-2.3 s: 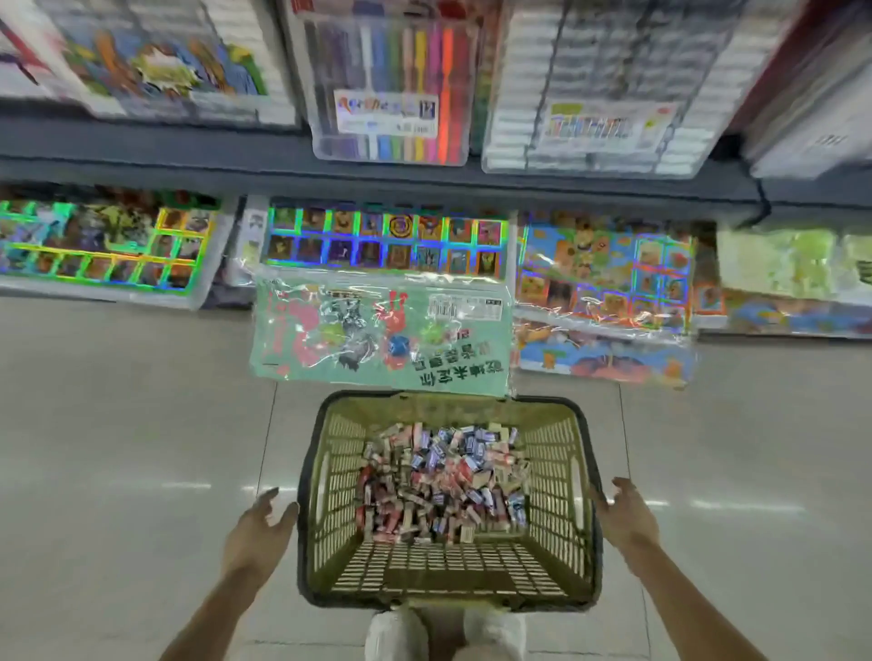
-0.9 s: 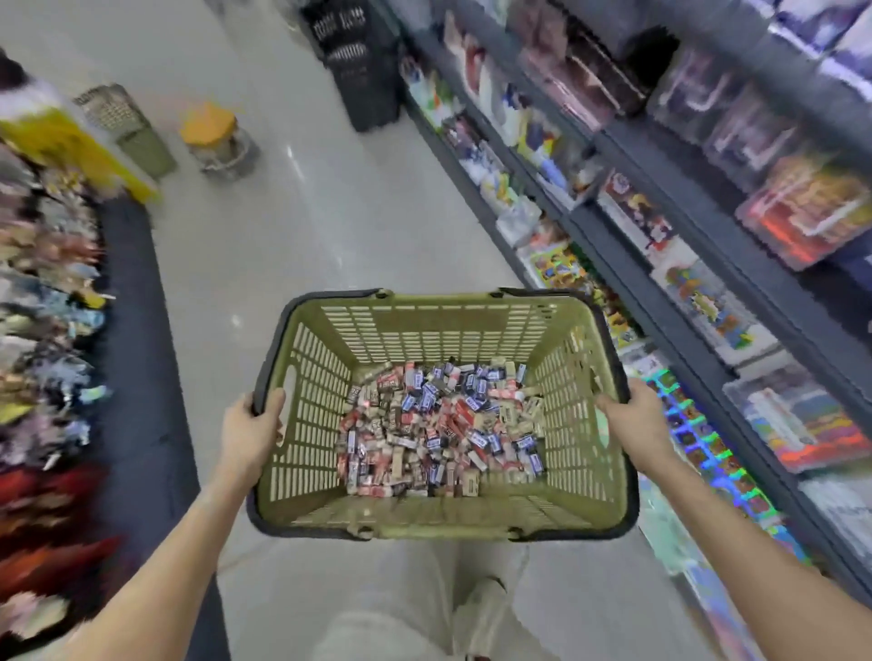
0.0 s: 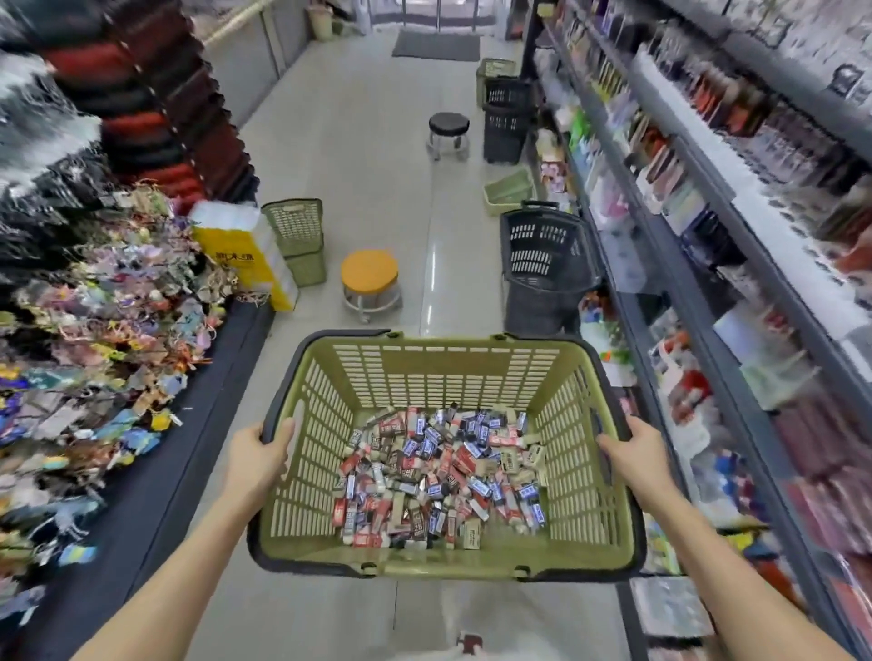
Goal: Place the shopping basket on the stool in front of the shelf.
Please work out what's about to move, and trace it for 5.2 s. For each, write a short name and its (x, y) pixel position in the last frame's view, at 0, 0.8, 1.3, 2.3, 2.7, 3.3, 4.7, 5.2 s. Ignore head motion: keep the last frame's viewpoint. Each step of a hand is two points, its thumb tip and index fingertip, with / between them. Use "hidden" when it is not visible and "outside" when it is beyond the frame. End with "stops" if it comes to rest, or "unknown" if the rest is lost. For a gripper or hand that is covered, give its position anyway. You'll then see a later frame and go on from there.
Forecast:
green shopping basket: (447, 457) (447, 161) (465, 101) (442, 29) (449, 6) outside (509, 71) (507, 94)
left hand: (291, 418)/(289, 444) (366, 142)/(363, 154) (402, 93)/(400, 103) (401, 19)/(399, 24) outside/(411, 2) outside (513, 63)/(511, 62) (512, 82)/(509, 83)
right hand: (596, 433)/(616, 419) (524, 165)/(526, 165) (525, 99)/(528, 100) (484, 33)/(486, 35) (487, 14)/(488, 11) (483, 13)/(482, 10) (516, 88)/(517, 83) (514, 112)/(516, 114)

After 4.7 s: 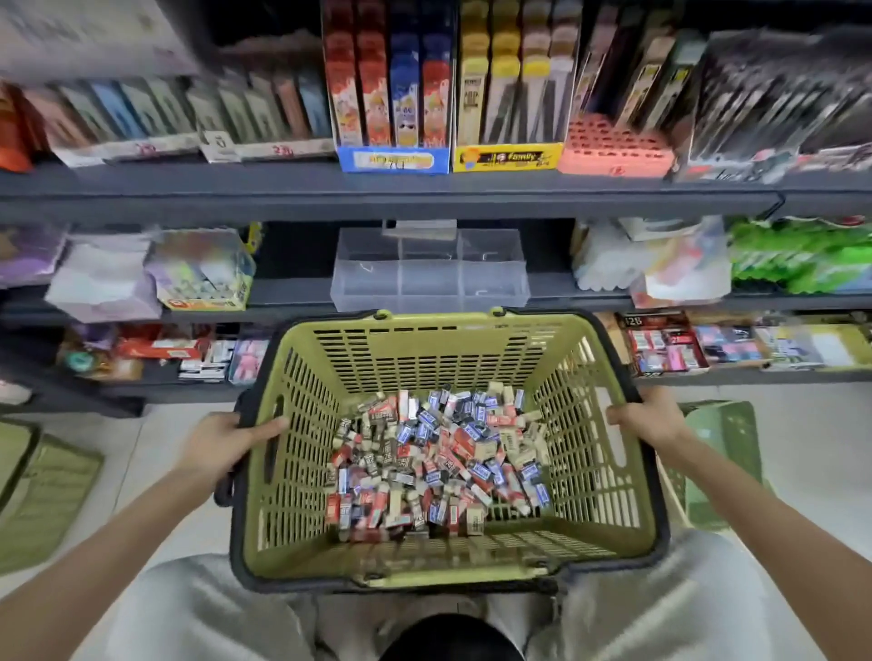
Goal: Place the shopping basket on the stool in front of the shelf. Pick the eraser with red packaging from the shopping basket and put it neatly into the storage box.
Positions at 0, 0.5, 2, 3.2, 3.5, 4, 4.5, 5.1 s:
green shopping basket: (450, 450) (435, 461) (432, 454) stops
bunch of red-sleeved erasers: hidden hidden (399, 431) (400, 427) (391, 434) (390, 433) (390, 417) (366, 398)
left hand: (292, 421)/(277, 433) (307, 427)/(282, 442) (412, 434)/(416, 436) (415, 419)/(413, 411) (414, 423)/(408, 421) (411, 421)/(405, 420) (412, 415)/(410, 413) (380, 381)/(385, 384)
right hand: (610, 423)/(617, 417) (567, 432)/(572, 426) (451, 452)/(447, 444) (452, 441)/(448, 437) (454, 447)/(457, 451) (429, 458)/(436, 457) (413, 424)/(407, 405) (412, 454)/(435, 453)

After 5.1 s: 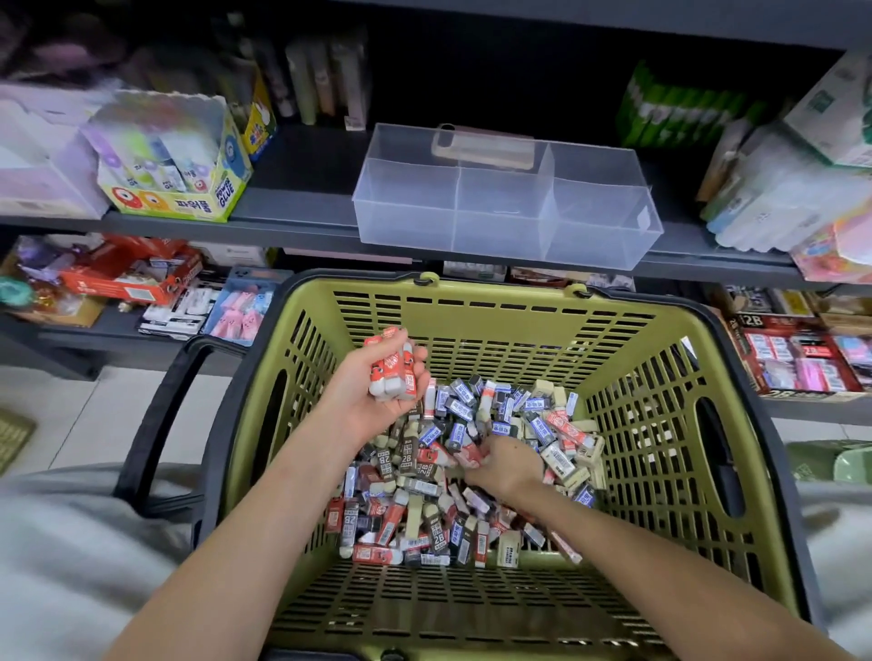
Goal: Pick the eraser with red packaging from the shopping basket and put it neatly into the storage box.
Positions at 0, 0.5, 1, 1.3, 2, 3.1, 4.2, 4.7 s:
clear plastic divided storage box: (505, 196) (505, 196) (505, 196) (505, 196) (505, 196) (505, 196) (511, 191) (549, 204)
bunch of red-sleeved erasers: (391, 365) (425, 400) (393, 372) (390, 368) (389, 370) (427, 314) (331, 184) (365, 210)
red eraser with cartoon face: hidden hidden hidden hidden hidden (456, 265) (502, 189) (556, 206)
left hand: (416, 340)/(422, 346) (450, 382)/(450, 387) (410, 349)/(411, 351) (410, 344)/(411, 349) (410, 344)/(411, 351) (448, 272)/(458, 278) (372, 176)/(301, 109) (386, 196)/(354, 158)
right hand: (444, 466)/(476, 468) (431, 420)/(452, 416) (411, 461)/(439, 477) (414, 449)/(431, 454) (405, 452)/(408, 448) (445, 274)/(435, 261) (495, 182)/(502, 189) (556, 206)/(551, 217)

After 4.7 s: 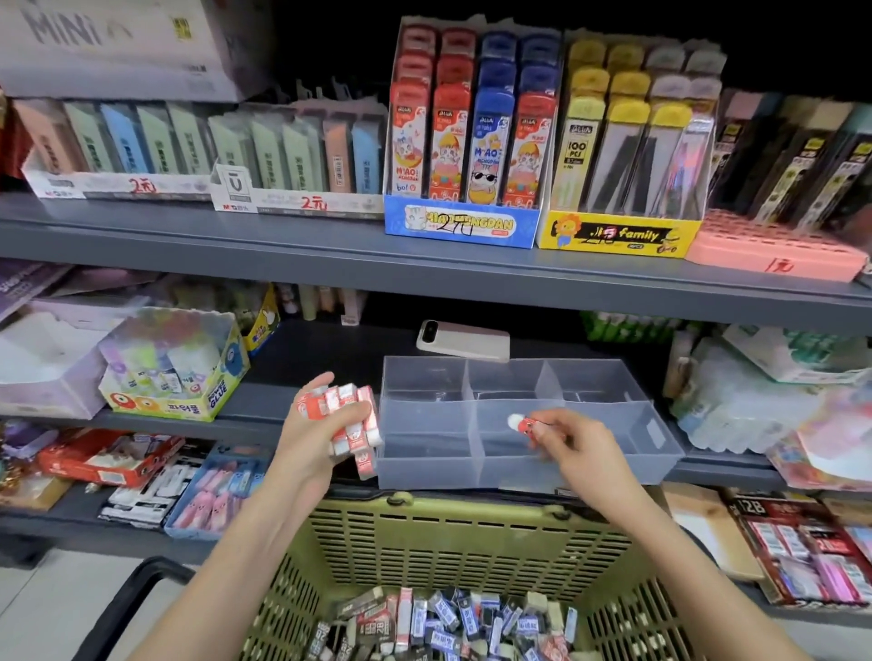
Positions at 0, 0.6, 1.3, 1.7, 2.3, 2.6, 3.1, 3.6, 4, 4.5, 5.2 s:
clear plastic divided storage box: (518, 424) (544, 433) stops
bunch of red-sleeved erasers: (345, 420) (356, 415) (364, 421) (362, 421) (359, 419) (357, 420) (355, 420) (351, 415) (340, 406) (375, 398) (442, 397)
red eraser with cartoon face: (525, 427) (437, 375) (411, 415) (408, 412) (404, 407) stops
red eraser with cartoon face: hidden hidden hidden (386, 412) (396, 414) (435, 399) (425, 414) hidden hidden hidden hidden
red-sleeved white eraser: hidden hidden hidden hidden hidden hidden hidden hidden (372, 407) (470, 402) (504, 405)
left hand: (366, 407)/(340, 371) (384, 410)/(376, 374) (382, 409)/(381, 383) (390, 407)/(385, 386) (381, 402)/(386, 399) (373, 397)/(377, 394) (371, 399)/(376, 393) (356, 386)/(370, 385) (350, 385)/(365, 378) (403, 390)/(397, 371) (481, 413)/(467, 374)
right hand: (526, 421)/(522, 431) (423, 360)/(441, 388) (403, 398)/(424, 414) (382, 401)/(365, 379) (381, 410)/(382, 389) (436, 391)/(449, 393) (430, 411)/(443, 407) (378, 379)/(409, 411) (370, 413)/(377, 425) (484, 419)/(485, 425) (504, 406)/(503, 421)

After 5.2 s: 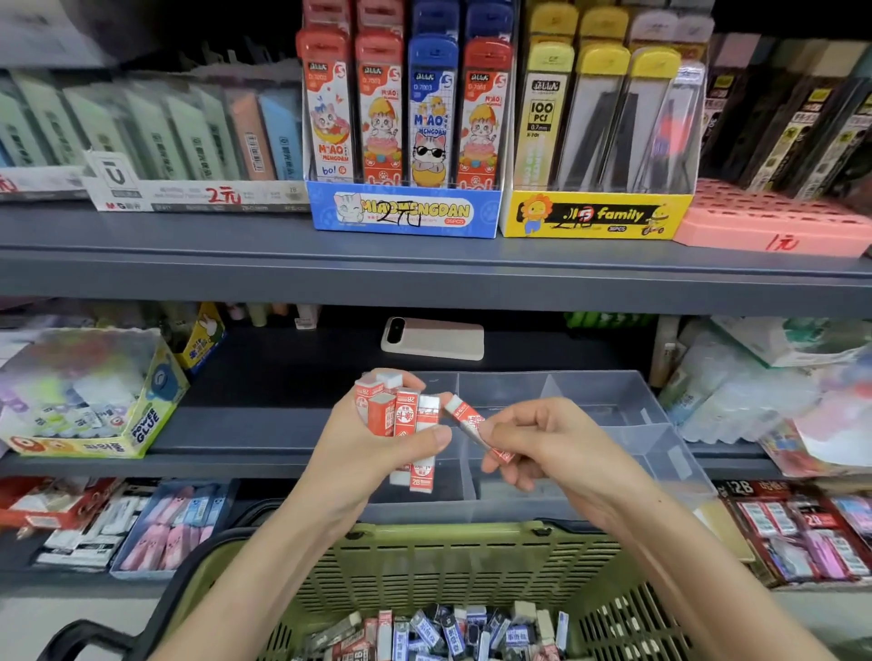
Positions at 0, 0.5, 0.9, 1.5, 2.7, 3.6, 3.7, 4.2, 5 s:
bunch of red-sleeved erasers: (399, 423) (368, 398) (363, 401) (378, 396) (390, 405) (309, 420) (315, 423) (329, 421) (397, 412)
red-sleeved white eraser: (474, 424) (502, 402) (468, 415) hidden hidden hidden hidden hidden (467, 414)
red-sleeved white eraser: hidden hidden hidden (432, 375) hidden hidden hidden hidden (477, 418)
red eraser with cartoon face: hidden hidden hidden hidden (419, 400) (403, 420) (402, 422) hidden hidden
red-sleeved white eraser: hidden hidden hidden hidden hidden hidden hidden (368, 406) (494, 410)
left hand: (446, 439)/(427, 392) (406, 384)/(388, 371) (396, 385)/(387, 372) (414, 372)/(403, 373) (407, 375)/(428, 368) (323, 390)/(337, 393) (327, 393)/(342, 393) (355, 392)/(375, 395) (407, 378)/(428, 396)
right hand: (474, 424)/(473, 443) (486, 402)/(526, 414) (469, 396)/(469, 420) (424, 400)/(434, 413) (412, 421)/(416, 419) (400, 417)/(409, 425) (405, 401)/(413, 419) (381, 384)/(373, 392) (491, 408)/(520, 405)

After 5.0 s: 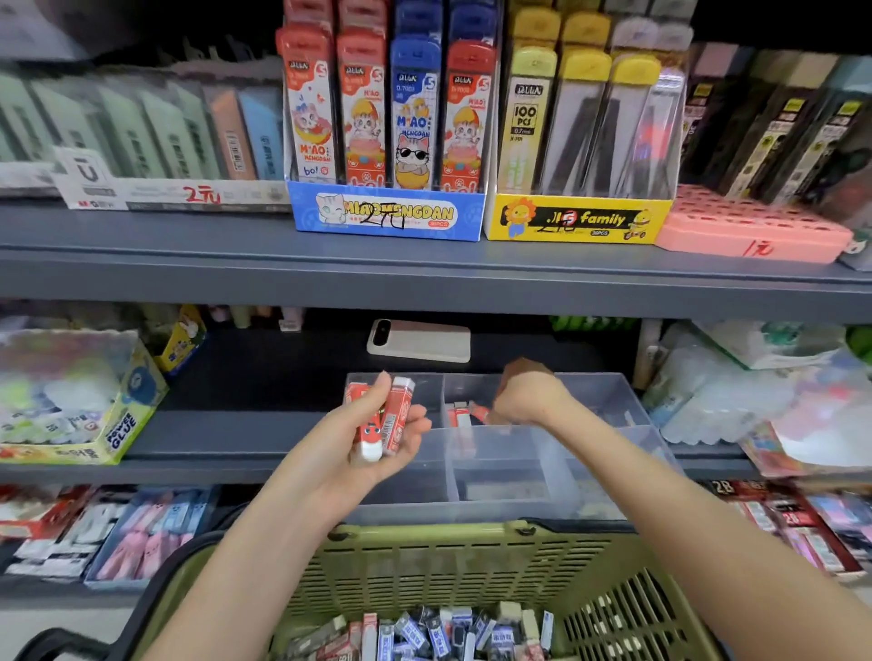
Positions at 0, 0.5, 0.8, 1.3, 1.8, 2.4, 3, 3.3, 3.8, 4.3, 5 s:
bunch of red-sleeved erasers: (381, 416) (386, 426) (402, 427) (408, 425) (415, 424) (303, 412) (314, 423) (320, 422) (319, 429) (324, 430) (506, 391)
red-sleeved white eraser: (398, 414) (410, 423) (459, 414) (491, 413) hidden hidden hidden hidden hidden hidden hidden
red eraser with cartoon face: hidden hidden hidden (417, 425) (434, 424) (421, 395) (405, 423) (402, 423) (404, 423) (401, 422) hidden
left hand: (392, 382)/(413, 400) (401, 391)/(428, 410) (436, 388)/(459, 410) (416, 402)/(441, 410) (440, 407)/(457, 420) (303, 385)/(332, 392) (314, 403)/(326, 389) (315, 404)/(316, 381) (317, 410)/(318, 389) (317, 410)/(324, 391) (494, 429)/(484, 399)
right hand: (477, 411)/(506, 407) (441, 374)/(452, 405) (455, 390)/(463, 394) (502, 398)/(497, 400) (442, 389)/(429, 391) (418, 391)/(449, 401) (426, 412)/(424, 410) (425, 412)/(424, 420) (419, 413)/(417, 410) (408, 396)/(414, 405) (517, 385)/(522, 377)

